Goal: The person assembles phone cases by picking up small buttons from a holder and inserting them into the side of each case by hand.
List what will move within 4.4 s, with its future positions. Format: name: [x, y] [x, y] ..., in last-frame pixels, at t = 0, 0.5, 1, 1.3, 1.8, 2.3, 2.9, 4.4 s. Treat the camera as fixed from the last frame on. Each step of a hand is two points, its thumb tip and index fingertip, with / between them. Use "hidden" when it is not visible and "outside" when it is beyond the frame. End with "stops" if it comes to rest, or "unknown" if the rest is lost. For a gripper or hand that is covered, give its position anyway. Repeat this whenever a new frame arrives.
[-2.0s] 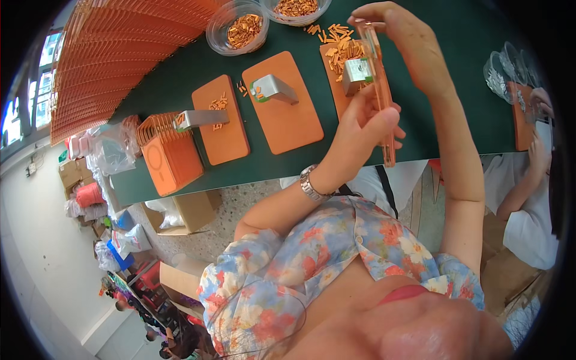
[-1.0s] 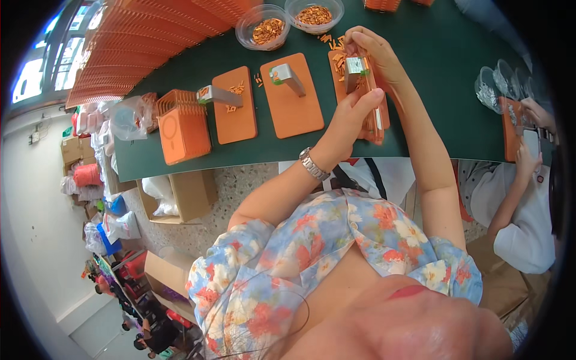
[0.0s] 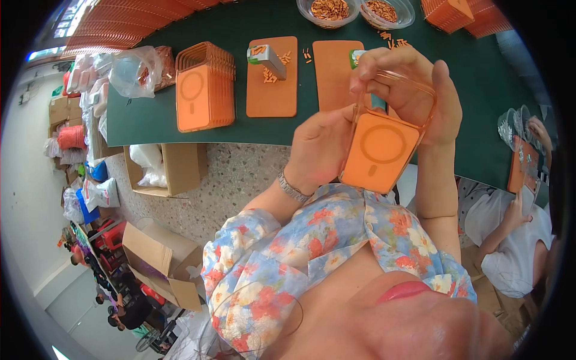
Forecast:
orange phone case with clear rim: [389, 133] [324, 84] [323, 87] [327, 88] [339, 93] [346, 91] [345, 97] [253, 83]
left hand: [339, 106]/[373, 104] [358, 137]/[311, 72] [344, 115]/[328, 82] [346, 117]/[332, 86] [358, 128]/[330, 83] [363, 123]/[336, 83] [364, 119]/[340, 93] [262, 100]/[258, 75]
right hand: [443, 61]/[377, 62] [374, 15]/[346, 1] [374, 79]/[369, 66] [374, 73]/[377, 69] [353, 57]/[357, 61] [351, 48]/[354, 58] [348, 50]/[359, 54] [250, 46]/[255, 48]

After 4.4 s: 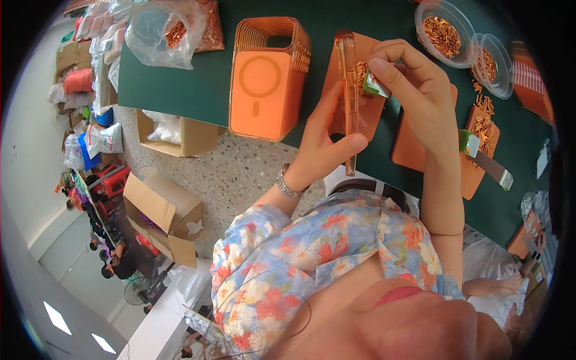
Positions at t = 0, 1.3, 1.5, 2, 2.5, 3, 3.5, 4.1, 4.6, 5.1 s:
orange phone case with clear rim: [347, 99] [315, 117] [315, 127] [294, 125] [307, 102] [316, 97] [342, 98] [358, 103] [310, 99] [319, 98]
left hand: [364, 139]/[347, 83] [309, 169]/[339, 99] [314, 183]/[342, 103] [295, 175]/[315, 83] [307, 142]/[333, 67] [319, 129]/[335, 73] [346, 128]/[344, 85] [365, 130]/[356, 92] [341, 147]/[320, 79] [344, 153]/[329, 83]
right hand: [375, 66]/[373, 65] [369, 124]/[371, 110] [376, 126]/[374, 111] [406, 109]/[402, 92] [380, 76]/[376, 63] [380, 64]/[375, 61] [372, 65]/[368, 63] [376, 55]/[388, 67] [388, 54]/[384, 48] [368, 70]/[368, 65]

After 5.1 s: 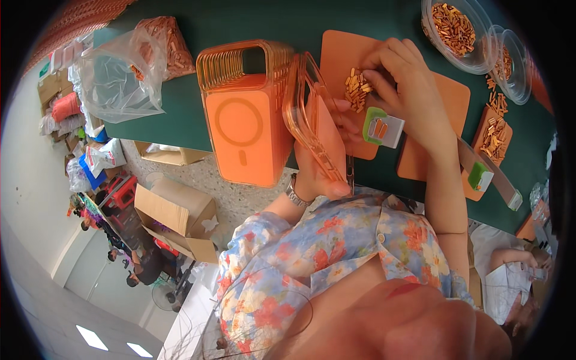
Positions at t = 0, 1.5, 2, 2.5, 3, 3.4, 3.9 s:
orange phone case with clear rim: [317, 121] [332, 118] [320, 127] [337, 128] [332, 131] [329, 132] [360, 129]
small orange button: hidden hidden [302, 4] outside [398, 66] [393, 120] hidden
left hand: [349, 197]/[326, 92] [333, 149]/[355, 107] [345, 188]/[328, 104] [352, 195]/[335, 100] [349, 183]/[339, 102] [345, 179]/[339, 100] [368, 166]/[362, 102]
right hand: [374, 73]/[373, 67] [410, 90]/[396, 82] [357, 28]/[353, 14] [315, 0]/outside [410, 58]/[402, 55] [401, 115]/[410, 116] [413, 102]/[405, 104]

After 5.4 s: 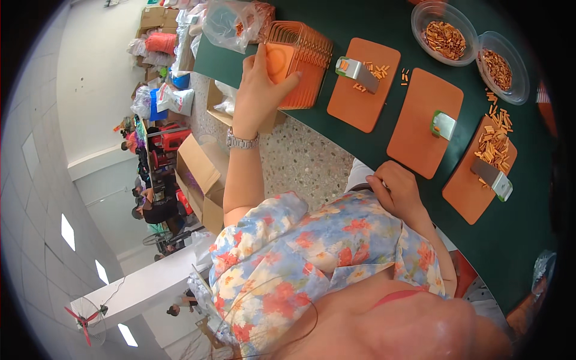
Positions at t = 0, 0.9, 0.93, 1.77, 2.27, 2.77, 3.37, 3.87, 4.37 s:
orange phone case with clear rim: [277, 66] hidden hidden [360, 97] stops
orange phone case with clear rim: hidden hidden hidden hidden [355, 97] [395, 104] [420, 116] [449, 145] [446, 142]
right hand: [369, 180]/[379, 182] [357, 186]/[364, 180] [358, 186]/[365, 179] [373, 180]/[380, 177] [419, 82]/[416, 71] [429, 80]/[426, 76] [445, 100]/[450, 103] [472, 115]/[472, 122] [479, 114]/[477, 117]

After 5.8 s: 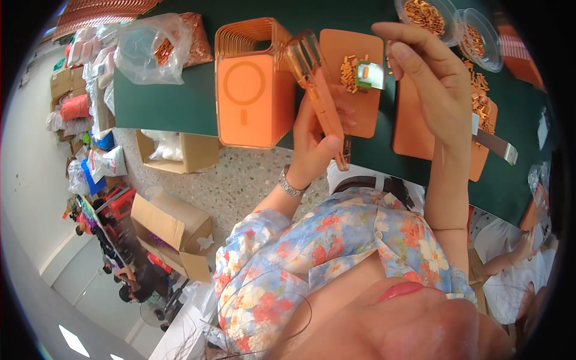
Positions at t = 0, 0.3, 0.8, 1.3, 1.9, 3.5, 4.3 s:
orange phone case with clear rim: [320, 97] [343, 81] [335, 107] [331, 95] [360, 90] [408, 112] [410, 117]
left hand: [338, 138]/[328, 80] [364, 141]/[350, 73] [356, 143]/[337, 89] [348, 132]/[332, 78] [372, 128]/[350, 70] [424, 193]/[411, 104] [419, 167]/[397, 92]
right hand: [397, 49]/[384, 37] [498, 51]/[492, 36] unknown

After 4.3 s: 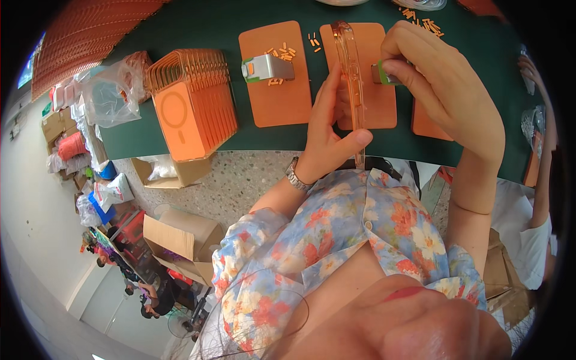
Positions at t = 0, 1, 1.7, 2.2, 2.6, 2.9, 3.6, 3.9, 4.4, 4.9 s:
orange phone case with clear rim: [352, 88] [370, 105] [414, 162] [394, 157] [384, 139] [391, 142] [395, 141] [400, 140] [409, 138] [410, 137]
long orange button: hidden hidden hidden hidden [435, 93] [473, 119] [490, 124] [469, 89] [466, 74] [465, 74]
left hand: [369, 135]/[337, 67] [381, 135]/[359, 93] [346, 207]/[401, 112] [384, 211]/[389, 131] [388, 199]/[390, 115] [394, 201]/[396, 127] [399, 196]/[400, 128] [395, 197]/[401, 115] [400, 198]/[407, 116] [400, 198]/[408, 117]
right hand: [393, 65]/[395, 58] [369, 45]/[395, 59] [482, 186]/[432, 45] [469, 163]/[448, 121] [438, 101]/[442, 95] [470, 119]/[462, 109] [495, 128]/[491, 112] [482, 98]/[477, 95] [474, 79]/[467, 85] [476, 77]/[467, 85]

